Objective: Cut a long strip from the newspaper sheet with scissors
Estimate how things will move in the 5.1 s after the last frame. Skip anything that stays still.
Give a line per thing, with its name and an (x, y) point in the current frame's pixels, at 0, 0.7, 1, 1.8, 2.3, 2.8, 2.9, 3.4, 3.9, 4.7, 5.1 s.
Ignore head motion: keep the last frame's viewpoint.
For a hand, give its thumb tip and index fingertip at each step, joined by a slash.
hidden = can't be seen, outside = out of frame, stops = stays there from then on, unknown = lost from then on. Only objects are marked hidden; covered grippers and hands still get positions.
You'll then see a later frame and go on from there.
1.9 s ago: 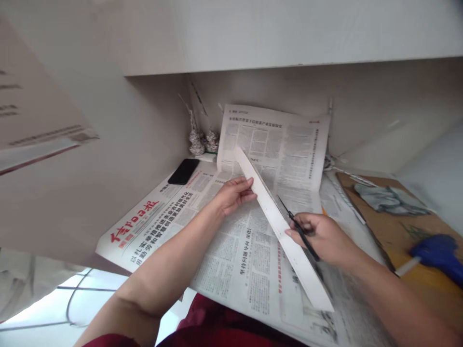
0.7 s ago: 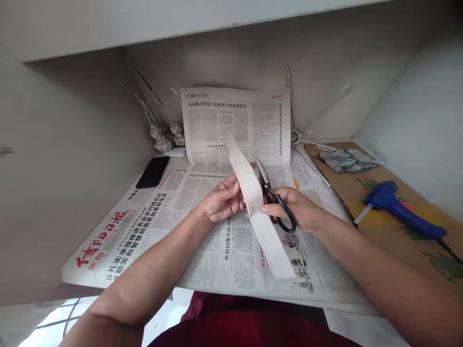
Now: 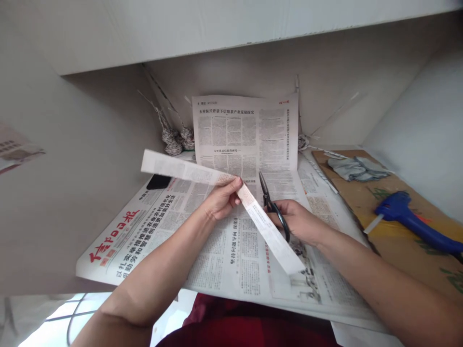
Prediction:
black-handled scissors: (272, 206) (274, 206) (273, 209) (270, 218) (274, 215) (275, 210) (276, 211) (276, 210) (274, 212) stops
long newspaper strip: (237, 185) (240, 185) (234, 177) (213, 169) (220, 170) (222, 170) (223, 171) (223, 172) (224, 173) (227, 177) (234, 180)
left hand: (244, 178)/(240, 186) (253, 184)/(252, 183) (253, 186)/(255, 191) (224, 167)/(227, 170) (236, 172)/(238, 177) (246, 185)/(240, 177) (246, 186)/(241, 176) (246, 186)/(241, 176) (236, 173)/(239, 177) (245, 181)/(242, 182) (237, 173)/(240, 176)

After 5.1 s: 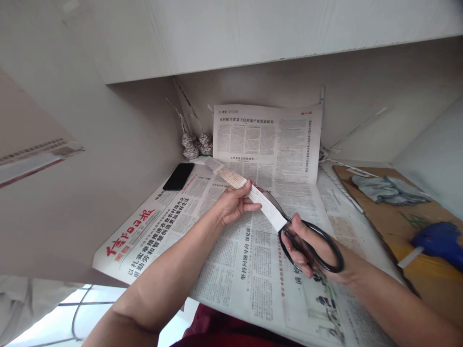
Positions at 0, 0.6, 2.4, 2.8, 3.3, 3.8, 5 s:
long newspaper strip: (250, 190) (254, 193) (271, 207) (276, 222) (277, 222) (290, 241) (284, 232)
left hand: (254, 183)/(257, 186) (263, 192)/(260, 192) (264, 192)/(262, 192) (267, 196)/(265, 196) (264, 193)/(263, 192) (270, 200)/(269, 197) (260, 185)/(261, 190)

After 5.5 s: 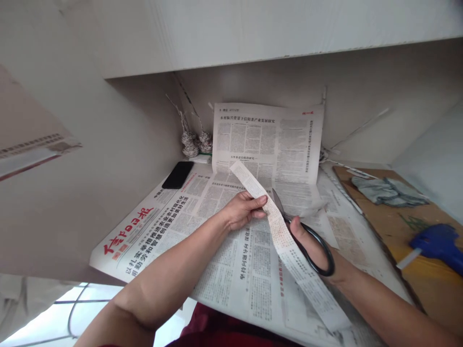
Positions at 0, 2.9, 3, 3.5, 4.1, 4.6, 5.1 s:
black-handled scissors: (297, 230) (295, 230) (295, 232) (293, 232) (294, 232) (295, 229) (325, 208)
long newspaper strip: (286, 246) (289, 261) (288, 263) (287, 269) (287, 273) (287, 277) (282, 281)
left hand: (271, 198)/(270, 200) (267, 192)/(268, 194) (270, 196)/(270, 198) (275, 202)/(272, 202) (278, 207)/(276, 207) (279, 211)/(278, 209) (272, 199)/(268, 199)
right hand: (288, 218)/(280, 245) (284, 220)/(286, 245) (287, 219)/(285, 248) (283, 219)/(286, 247) (284, 220)/(285, 246) (291, 215)/(282, 243) (322, 199)/(308, 218)

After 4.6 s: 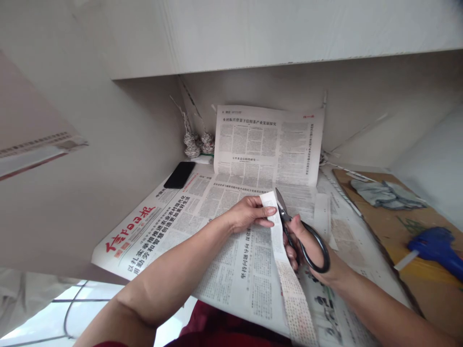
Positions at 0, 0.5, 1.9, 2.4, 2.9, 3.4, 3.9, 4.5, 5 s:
black-handled scissors: (295, 228) (323, 207) (300, 213) (313, 206) (340, 204) (337, 210) (346, 215) stops
long newspaper strip: (287, 275) (284, 284) (153, 197) (155, 205) stops
left hand: (279, 211)/(278, 210) (273, 200)/(269, 200) (180, 162)/(177, 160) (215, 177)/(215, 177) (260, 232)/(275, 225) (261, 229)/(274, 220) (259, 223)/(272, 214) (258, 225)/(270, 221) (256, 229)/(265, 226)
right hand: (292, 216)/(282, 243) (322, 200)/(308, 219) (287, 216)/(304, 225) (300, 207)/(316, 217) (338, 207)/(346, 201) (335, 203)/(342, 197) (293, 240)/(292, 201) (300, 232)/(286, 223) (295, 240)/(285, 225)

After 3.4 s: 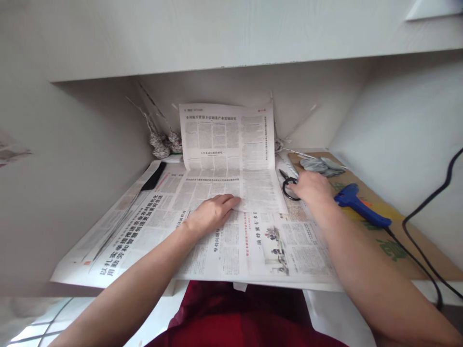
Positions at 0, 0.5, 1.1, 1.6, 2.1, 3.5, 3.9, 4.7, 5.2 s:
large newspaper sheet: (229, 162) (229, 162) (229, 163) (228, 164) (228, 184) (225, 194) (226, 194) (223, 196) (222, 195)
left hand: (230, 210)/(240, 201) (227, 205)/(238, 196) (228, 208)/(238, 202) (225, 210)/(233, 207) (211, 238)/(222, 231) (197, 257)/(209, 248) (193, 251)/(206, 233) (187, 248)/(201, 240) (188, 252)/(197, 237)
right hand: (288, 179)/(293, 174) (256, 213)/(254, 182) (261, 206)/(250, 201) (258, 214)/(250, 204) (293, 239)/(277, 227) (286, 255)/(277, 247) (283, 254)/(272, 239) (278, 254)/(267, 240) (272, 254)/(261, 245)

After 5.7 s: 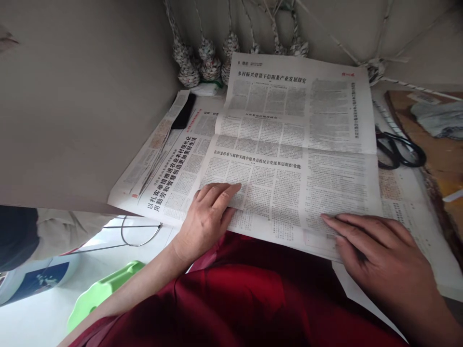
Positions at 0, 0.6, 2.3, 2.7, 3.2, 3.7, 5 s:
large newspaper sheet: (294, 147) (293, 145) (297, 136) stops
left hand: (231, 205)/(239, 186) (230, 206)/(246, 197) (223, 185)/(217, 172) (221, 181)/(214, 175) (223, 190)/(221, 179) (220, 185)/(216, 186) (227, 187)/(216, 187)
right hand: (341, 230)/(325, 218) (331, 232)/(320, 216) (337, 210)/(337, 212) stops

